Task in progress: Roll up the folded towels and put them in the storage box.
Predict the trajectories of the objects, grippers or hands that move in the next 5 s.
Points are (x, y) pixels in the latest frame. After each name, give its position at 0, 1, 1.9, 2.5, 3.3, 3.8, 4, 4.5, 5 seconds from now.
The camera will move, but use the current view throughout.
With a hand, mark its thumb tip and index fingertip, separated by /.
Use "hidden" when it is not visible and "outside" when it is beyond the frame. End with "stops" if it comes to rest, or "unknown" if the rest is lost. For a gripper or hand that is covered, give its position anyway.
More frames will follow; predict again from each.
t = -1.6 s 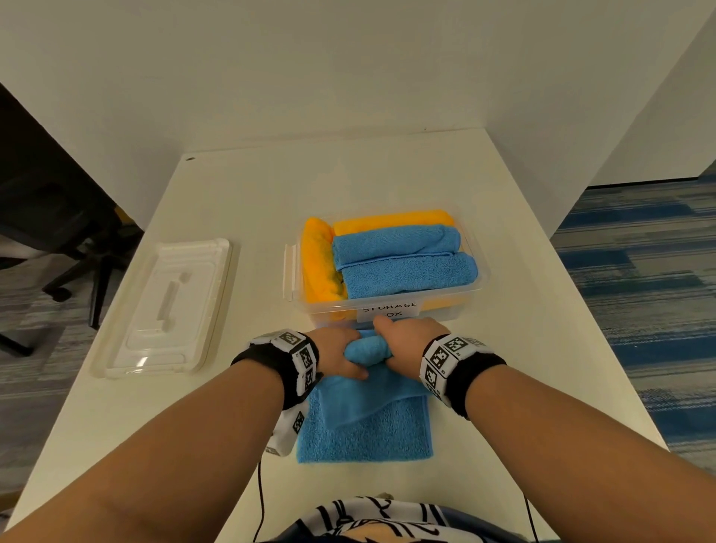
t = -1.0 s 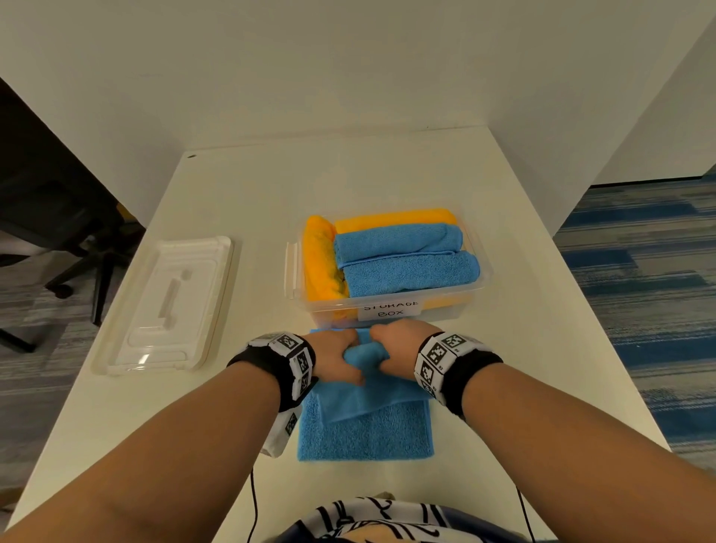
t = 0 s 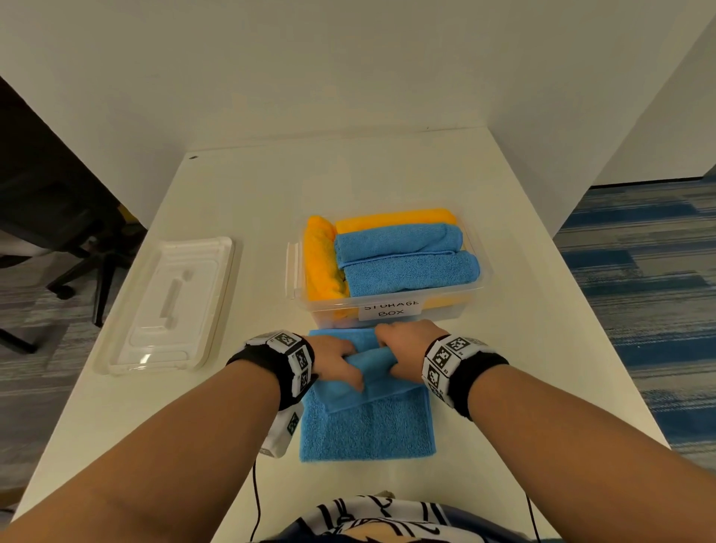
blue towel: (367, 369) (370, 340) (400, 196) (397, 209) (399, 221) (399, 207) stops
left hand: (364, 387)/(356, 367) (351, 374)/(362, 336) (365, 217)/(357, 192) (362, 229)/(352, 217) (369, 231)/(355, 227) (374, 249)/(369, 224) (365, 263)/(359, 244) (367, 261)/(354, 253) (370, 212)/(368, 191)
right hand: (391, 359)/(385, 344) (391, 362)/(387, 335) (433, 211)/(430, 182) (437, 219)/(422, 197) (436, 231)/(423, 211) (426, 228)/(422, 216) (425, 243)/(416, 226) (421, 253)/(420, 246) (429, 213)/(432, 208)

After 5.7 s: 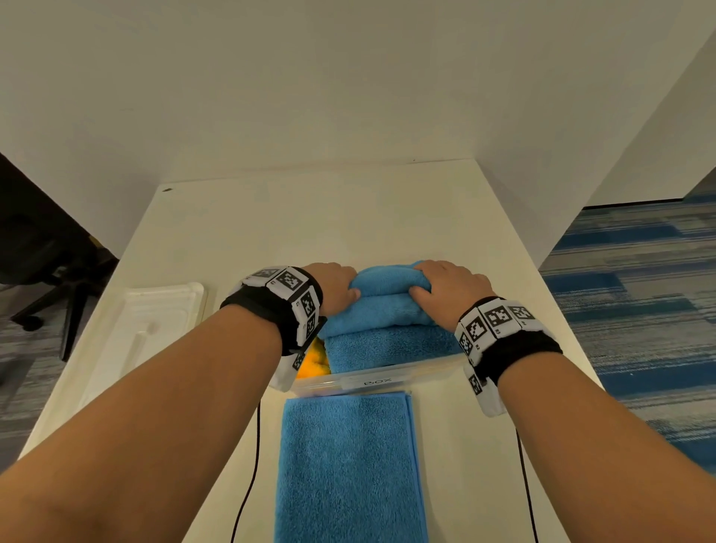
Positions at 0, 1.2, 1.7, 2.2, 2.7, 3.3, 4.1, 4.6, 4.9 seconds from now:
blue towel: (350, 469) (350, 469) (350, 469) (350, 469) (355, 469) (362, 505) (362, 475) (360, 485) (362, 487)
left hand: (361, 290)/(351, 283) (373, 314)/(356, 277) (360, 317)/(338, 269) (321, 385)/(307, 405) (319, 489)/(291, 475) (323, 452)/(318, 421) (310, 438)/(305, 418) (296, 446)/(295, 435) (308, 474)/(305, 452)
right hand: (415, 282)/(415, 269) (393, 291)/(415, 265) (400, 289)/(423, 266) (370, 394)/(386, 406) (384, 441)/(395, 441) (362, 491)/(352, 411) (392, 405)/(380, 384) (405, 418)/(382, 412) (395, 433)/(383, 421)

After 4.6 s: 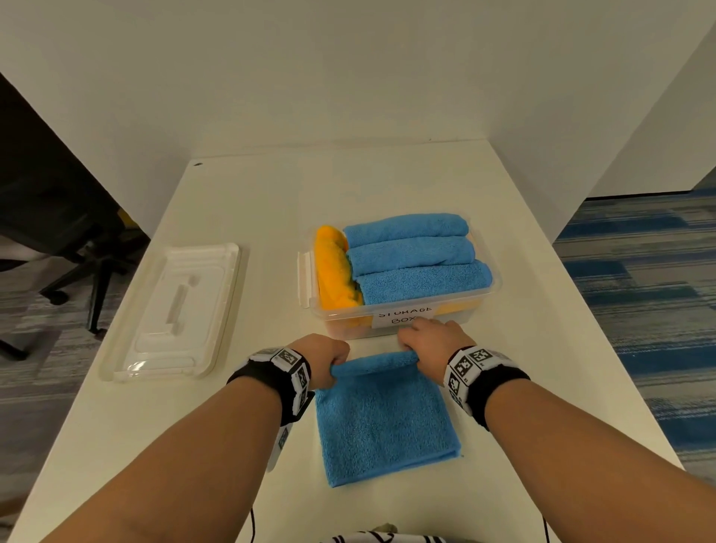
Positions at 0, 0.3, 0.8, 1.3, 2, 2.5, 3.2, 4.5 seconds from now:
blue towel: (385, 414) (385, 417) (385, 413) (382, 410) (379, 405) (381, 389) (379, 389) (375, 358)
left hand: (329, 376)/(331, 363) (340, 399)/(337, 381) (342, 387)/(341, 363) (362, 388)/(333, 382) (353, 396)/(347, 374) (365, 382)/(358, 361) (365, 385)/(365, 358) (362, 377)/(366, 349)
right hand: (427, 353)/(406, 348) (418, 366)/(406, 358) (416, 361)/(397, 352) (399, 383)/(400, 373) (399, 379)/(392, 358) (408, 365)/(399, 347) (390, 390)/(399, 364) (397, 362)/(394, 348)

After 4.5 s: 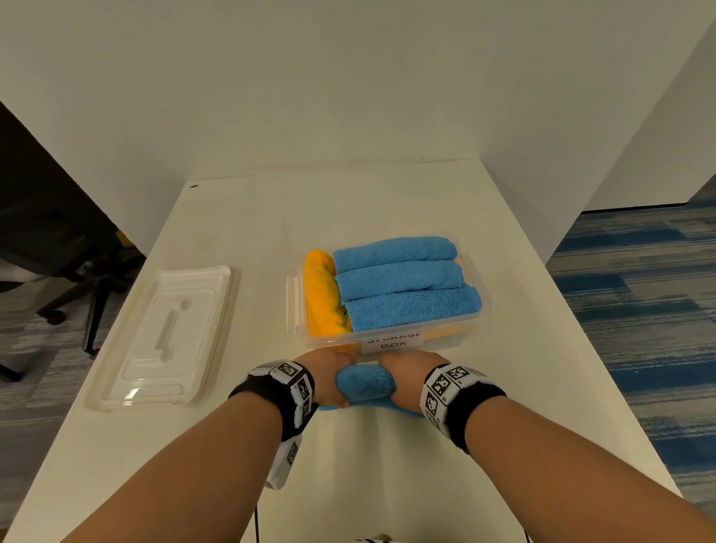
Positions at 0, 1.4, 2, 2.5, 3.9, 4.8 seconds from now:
blue towel: (365, 384) (349, 299) (348, 261) (346, 293) (355, 341) (344, 351)
clear plastic storage box: (387, 301) (389, 306) (410, 313) (413, 309) (412, 319) (407, 324)
left hand: (351, 405)/(356, 375) (301, 302)/(285, 289) (334, 341)/(329, 344) (347, 270)/(315, 243) (347, 286)/(339, 296) (334, 301)/(324, 303)
right hand: (387, 389)/(383, 374) (365, 327)/(376, 309) (349, 296)/(371, 268) (348, 331)/(366, 309) (353, 343)/(382, 333) (337, 350)/(345, 316)

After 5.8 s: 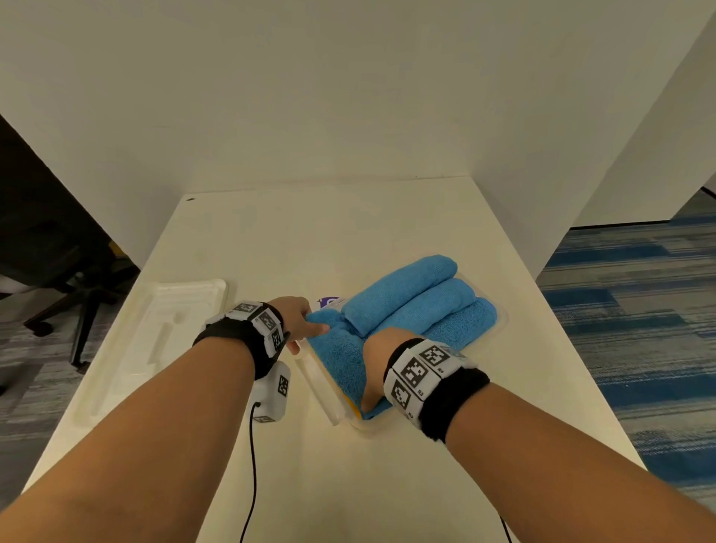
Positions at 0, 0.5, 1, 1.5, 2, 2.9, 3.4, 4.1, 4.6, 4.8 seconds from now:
blue towel: (342, 358) (340, 354) (336, 350) (340, 358) (336, 359) (336, 358) (335, 352) (305, 357) (312, 368) (312, 368)
clear plastic storage box: (401, 338) (400, 335) (400, 333) (399, 336) (396, 337) (396, 336) (390, 338) (385, 375) stops
left hand: (330, 325)/(311, 326) (329, 321)/(303, 318) (331, 305)/(318, 286) (338, 318)/(319, 303) (332, 310)/(318, 303) (329, 312)/(316, 304) (328, 315)/(303, 308) (314, 330)/(291, 293) (331, 318)/(326, 308) (326, 307)/(330, 302)
right hand: (358, 404)/(380, 378) (352, 403)/(375, 378) (351, 398)/(371, 371) (369, 409)/(378, 381) (363, 408)/(364, 386) (360, 407)/(366, 385) (367, 416)/(374, 383) (316, 409)/(341, 409) (359, 359)/(386, 309) (361, 362)/(387, 316)

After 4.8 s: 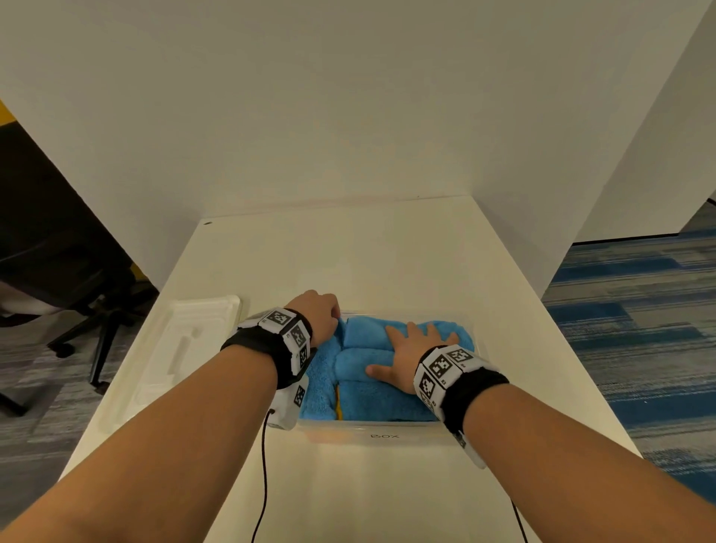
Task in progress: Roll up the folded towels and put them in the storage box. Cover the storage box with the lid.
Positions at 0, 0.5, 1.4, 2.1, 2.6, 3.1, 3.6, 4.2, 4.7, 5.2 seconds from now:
blue towel: (320, 373) (322, 317) (325, 371) (324, 362) (322, 362) (321, 381) stops
translucent lid with handle: (178, 357) (178, 357) (178, 357) (178, 357) (178, 357) (166, 358) (169, 359) (234, 227) (335, 287) (373, 300)
left hand: (333, 316)/(336, 312) (359, 397)/(372, 330) (335, 344)/(320, 320) (317, 376)/(325, 322) (312, 377)/(321, 324) (225, 386)/(210, 375) (220, 403)/(204, 379) (229, 264)/(217, 263) (283, 210)/(274, 221) (300, 209)/(290, 235)
right hand: (365, 367)/(390, 325) (365, 373)/(389, 326) (403, 410)/(393, 324) (356, 409)/(351, 317) (356, 405)/(351, 322) (297, 354)/(312, 321) (305, 355)/(318, 329) (321, 312)/(327, 304) (432, 254)/(477, 239) (468, 258)/(472, 283)

